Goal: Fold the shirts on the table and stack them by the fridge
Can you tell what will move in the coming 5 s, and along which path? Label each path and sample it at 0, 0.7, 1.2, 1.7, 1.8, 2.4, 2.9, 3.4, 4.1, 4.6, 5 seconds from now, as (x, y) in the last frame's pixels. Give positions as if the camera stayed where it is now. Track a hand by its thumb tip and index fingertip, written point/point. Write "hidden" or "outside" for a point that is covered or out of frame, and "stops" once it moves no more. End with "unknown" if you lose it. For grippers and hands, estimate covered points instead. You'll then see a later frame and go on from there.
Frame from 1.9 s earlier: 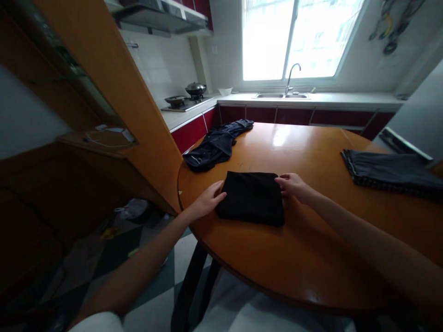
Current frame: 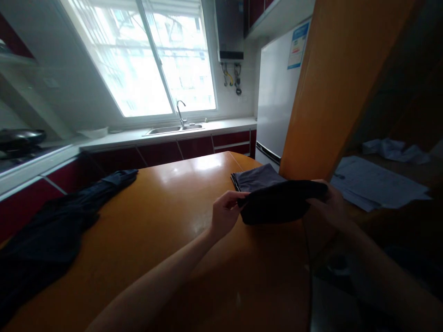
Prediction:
folded black shirt: (278, 201) (264, 180) (262, 185) (261, 184) (256, 184) stops
navy button-up shirt: (52, 231) (52, 231) (52, 231) (52, 231) (52, 231) (52, 231) (52, 231) (52, 231) (55, 250) (103, 234) (147, 228)
left hand: (248, 201)/(244, 198) (241, 171)/(238, 169) (261, 182)/(257, 173) (240, 172)/(238, 167) (232, 173)/(231, 168) (161, 228)/(164, 218) (156, 238)/(160, 227) (156, 239)/(160, 228) (65, 257)/(72, 246) (151, 233)/(155, 221) (156, 233)/(161, 226)
right hand: (304, 197)/(307, 186) (264, 164)/(267, 164) (257, 171)/(257, 163) (254, 172)/(258, 166) (242, 184)/(248, 178) (191, 223)/(195, 211) (188, 223)/(191, 213) (188, 223)/(192, 213) (189, 223)/(193, 213) (188, 218)/(191, 210) (179, 220)/(179, 212)

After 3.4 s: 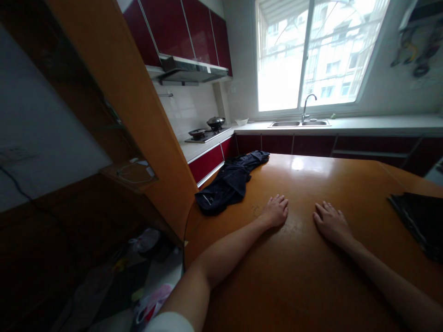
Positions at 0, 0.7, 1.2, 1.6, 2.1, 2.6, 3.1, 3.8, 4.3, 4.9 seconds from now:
navy button-up shirt: (230, 181) (229, 180) (252, 185) (276, 196) (276, 197) (300, 214) (309, 231) (307, 232) (309, 233) (313, 246)
left hand: (288, 208)/(289, 202) (241, 187)/(242, 183) (291, 202)/(294, 195) (297, 205)/(300, 202) (269, 195)/(269, 190) (307, 229)/(300, 211) (290, 214)/(292, 204) (231, 213)/(232, 197) (257, 246)/(260, 250) (233, 220)/(237, 213)
right hand: (315, 212)/(317, 205) (316, 213)/(317, 205) (320, 208)/(318, 202) (317, 205)/(315, 198) (309, 215)/(308, 218) (363, 247)/(361, 251) (356, 278)/(351, 255) outside outside outside

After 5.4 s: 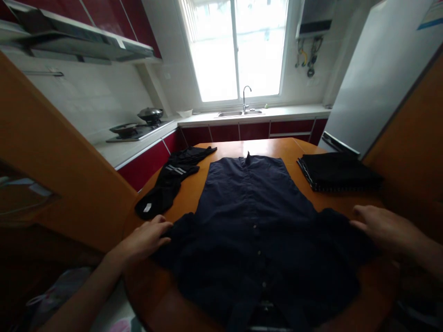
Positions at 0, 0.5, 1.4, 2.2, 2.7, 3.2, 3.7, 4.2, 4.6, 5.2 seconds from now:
left hand: (169, 237)/(171, 230) (239, 164)/(241, 164) (243, 162)/(244, 160) (240, 163)/(236, 158) (233, 161)/(227, 158) (231, 162)/(225, 159) (238, 165)/(234, 160) (233, 161)/(227, 158) (239, 159)/(236, 158) (242, 156)/(242, 150)

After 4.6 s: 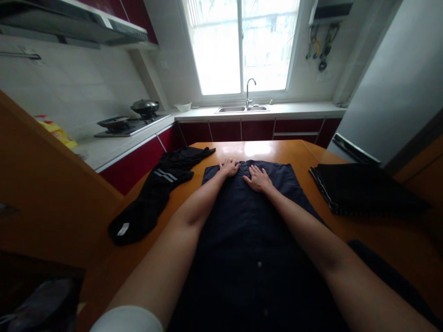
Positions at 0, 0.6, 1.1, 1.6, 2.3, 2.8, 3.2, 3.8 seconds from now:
left hand: (240, 164)/(236, 161) (244, 161)/(244, 153) (228, 172)/(223, 167) stops
right hand: (242, 175)/(248, 167) (244, 175)/(249, 167) (245, 176)/(249, 168) (232, 186)/(230, 176) (240, 202)/(232, 187) (266, 171)/(267, 163) (253, 168)/(257, 161) (249, 172)/(249, 165)

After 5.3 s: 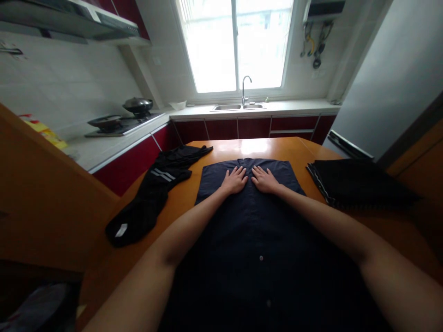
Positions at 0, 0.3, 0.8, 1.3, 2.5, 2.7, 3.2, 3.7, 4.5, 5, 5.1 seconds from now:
navy button-up shirt: (258, 233) (258, 234) (258, 235) (258, 235) (264, 257) (263, 250) (272, 289) (275, 303) (271, 298) (269, 266) (268, 264)
left hand: (248, 177)/(247, 169) (248, 172)/(246, 165) (226, 185)/(228, 175) (237, 194)/(238, 182) (252, 254)/(253, 228) (231, 270)/(237, 241) outside outside outside (145, 289)/(138, 297) (144, 290)/(136, 301)
right hand: (252, 179)/(250, 170) (249, 169)/(249, 161) (248, 168)/(249, 161) (243, 182)/(241, 172) (261, 245)/(256, 221) (293, 247)/(285, 225) outside outside outside (227, 258)/(218, 259) (220, 257)/(212, 258)

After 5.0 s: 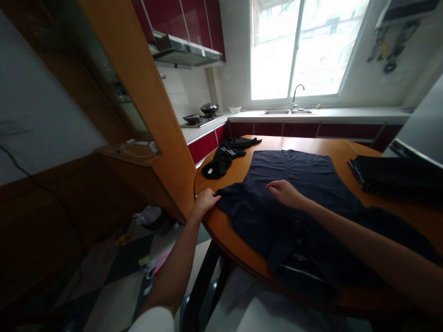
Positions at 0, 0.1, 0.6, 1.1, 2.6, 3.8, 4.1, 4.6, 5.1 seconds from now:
navy button-up shirt: (296, 205) (296, 204) (296, 204) (295, 205) (294, 203) (295, 204) (294, 203) (293, 203) (287, 201)
left hand: (220, 198)/(216, 201) (220, 198)/(216, 200) (258, 168)/(257, 168) (246, 184)/(242, 186) (252, 178)/(256, 174) (255, 184)/(258, 177) (251, 178)/(253, 173) (257, 184)/(259, 177) (256, 181)/(258, 175)
right hand: (270, 189)/(264, 190) (265, 190)/(259, 191) (265, 180)/(261, 181) (265, 192)/(265, 181) (247, 210)/(241, 201) (252, 208)/(259, 194) (253, 208)/(259, 194) (251, 207)/(259, 193) (315, 189)/(309, 182)

